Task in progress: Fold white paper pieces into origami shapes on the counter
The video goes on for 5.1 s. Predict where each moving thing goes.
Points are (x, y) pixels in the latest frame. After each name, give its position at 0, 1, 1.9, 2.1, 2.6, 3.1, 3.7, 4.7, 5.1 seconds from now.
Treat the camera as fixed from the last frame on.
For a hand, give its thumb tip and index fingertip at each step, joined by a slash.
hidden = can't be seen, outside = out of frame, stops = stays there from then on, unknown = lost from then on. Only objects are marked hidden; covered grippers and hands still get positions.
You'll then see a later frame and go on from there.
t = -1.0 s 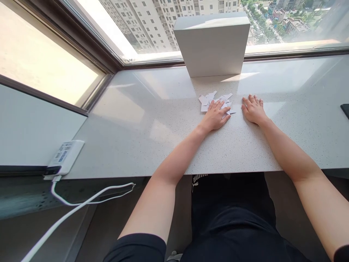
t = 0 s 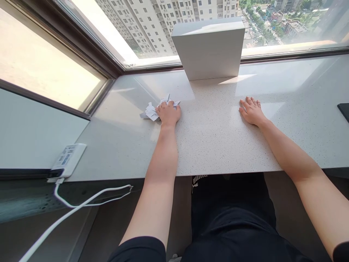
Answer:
pile of folded white papers: (159, 109) (156, 112) (156, 112) (156, 112) (156, 112) (156, 112) (160, 109) (183, 108) (212, 115)
left hand: (178, 106)/(174, 103) (189, 104)/(186, 96) (222, 121)/(222, 110) (222, 121)/(222, 110) (222, 121)/(222, 110) (173, 94)/(173, 91) (163, 101)/(152, 101) (184, 103)/(177, 100) (217, 114)/(209, 104)
right hand: (239, 108)/(239, 101) (239, 108)/(239, 101) (224, 121)/(222, 111) (224, 121)/(222, 111) (224, 121)/(222, 111) (233, 114)/(233, 106) (233, 114)/(232, 105) (233, 114)/(232, 105) (235, 109)/(235, 101)

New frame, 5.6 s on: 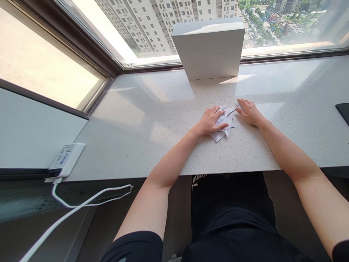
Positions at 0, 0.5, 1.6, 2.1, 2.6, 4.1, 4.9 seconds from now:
pile of folded white papers: (223, 124) (228, 132) stops
square white origami piece: hidden hidden (222, 123) (222, 123) (223, 122) (222, 101) (225, 107)
left hand: (229, 126)/(225, 113) (235, 137)/(236, 121) (224, 125)/(223, 117) (225, 121)/(224, 117) (226, 115)/(225, 114) (214, 101)/(211, 103) (222, 106)/(219, 110)
right hand: (236, 108)/(234, 100) (236, 107)/(233, 101) (232, 114)/(229, 115) (232, 113)/(229, 114) (226, 116)/(226, 119) (232, 104)/(231, 105) (230, 109)/(233, 108)

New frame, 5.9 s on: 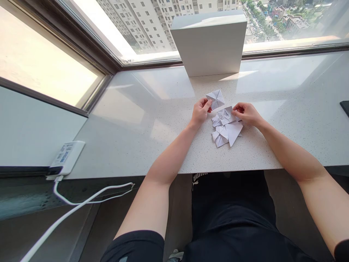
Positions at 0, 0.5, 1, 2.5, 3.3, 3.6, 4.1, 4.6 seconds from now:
square white origami piece: (215, 99) (218, 102) (221, 105) (213, 99) stops
square white origami piece: (227, 115) (230, 100) (226, 104) (217, 97) stops
triangular white origami piece: (233, 132) (233, 132) (233, 132) (233, 132) (234, 135) (235, 137) (248, 127) hidden
left hand: (214, 98)/(210, 105) (218, 100)/(215, 106) (222, 101)/(219, 106) (213, 98)/(210, 101) stops
right hand: (228, 113)/(233, 113) (235, 103)/(238, 101) (230, 108)/(231, 107) (239, 108)/(241, 106) (231, 124)/(226, 123) (231, 127)/(229, 128) (242, 115)/(239, 116) (229, 131)/(217, 127)

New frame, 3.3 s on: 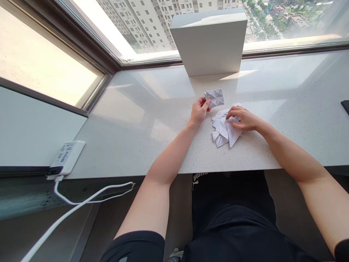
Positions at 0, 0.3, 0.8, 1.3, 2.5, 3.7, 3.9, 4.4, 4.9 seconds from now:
square white origami piece: (213, 98) (213, 99) (213, 98) (214, 99) (214, 99) (214, 99) (214, 99) (219, 101) (219, 103)
square white origami piece: (216, 97) (217, 97) (217, 97) (217, 97) (217, 97) (217, 97) (217, 97) (221, 99) (223, 100)
square white origami piece: (220, 140) (220, 140) (220, 140) (220, 140) (220, 140) (220, 130) (221, 120) (232, 109) (231, 105)
triangular white origami piece: (234, 135) (235, 137) (248, 127) hidden hidden hidden (247, 129) stops
left hand: (212, 99)/(210, 100) (211, 98)/(210, 100) (212, 98)/(210, 101) (213, 98)/(210, 101) (213, 98)/(210, 101) (214, 97)/(210, 101) (213, 98)/(210, 101) (218, 101)/(216, 102) (223, 104)/(220, 105)
right hand: (231, 124)/(226, 122) (231, 127)/(230, 128) (242, 115)/(239, 116) (229, 131)/(217, 126) (222, 141)/(220, 131) (223, 128)/(225, 126) (223, 120)/(228, 118) (233, 104)/(236, 105) (234, 103)/(236, 102)

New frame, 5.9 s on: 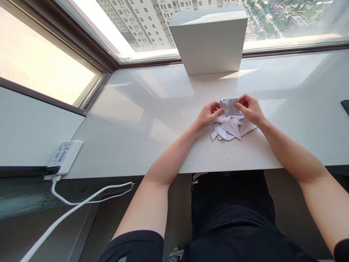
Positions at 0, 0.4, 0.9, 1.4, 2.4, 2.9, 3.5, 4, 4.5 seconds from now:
square white origami piece: (230, 107) (229, 108) (227, 108) (227, 109) (227, 109) (230, 102) (246, 79) stops
left hand: (227, 109)/(224, 109) (227, 108)/(224, 109) (224, 111)/(223, 112) (224, 111)/(223, 113) (221, 112)/(219, 115) (222, 109)/(222, 111) stops
right hand: (230, 103)/(238, 105) (229, 107)/(233, 105) (229, 111)/(233, 111) (228, 111)/(234, 113) (230, 111)/(235, 112) (234, 101)/(237, 103) (252, 81)/(251, 80) (252, 78)/(253, 76) (246, 98)/(248, 98)

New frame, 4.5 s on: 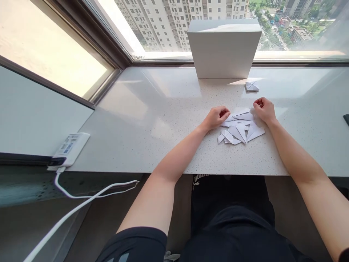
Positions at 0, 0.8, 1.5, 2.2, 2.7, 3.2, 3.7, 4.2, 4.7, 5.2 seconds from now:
triangular white origami piece: (244, 116) (242, 115) (239, 106) (230, 110) (230, 109) (230, 110) (226, 107) (228, 108) (229, 111) (228, 113)
triangular white origami piece: (255, 132) (255, 132) (255, 132) (256, 133) (257, 134) (246, 123) (233, 111) (232, 110) (231, 113) (230, 114)
left hand: (230, 113)/(229, 116) (230, 120)/(230, 119) (229, 106)/(225, 104) (227, 103)/(223, 109) (226, 103)/(223, 108) (227, 102)/(223, 109) (228, 102)/(224, 110) stops
right hand: (253, 104)/(255, 104) (245, 120)/(246, 111) (238, 113)/(242, 109) (251, 130)/(252, 125) (253, 133)/(257, 126) unknown

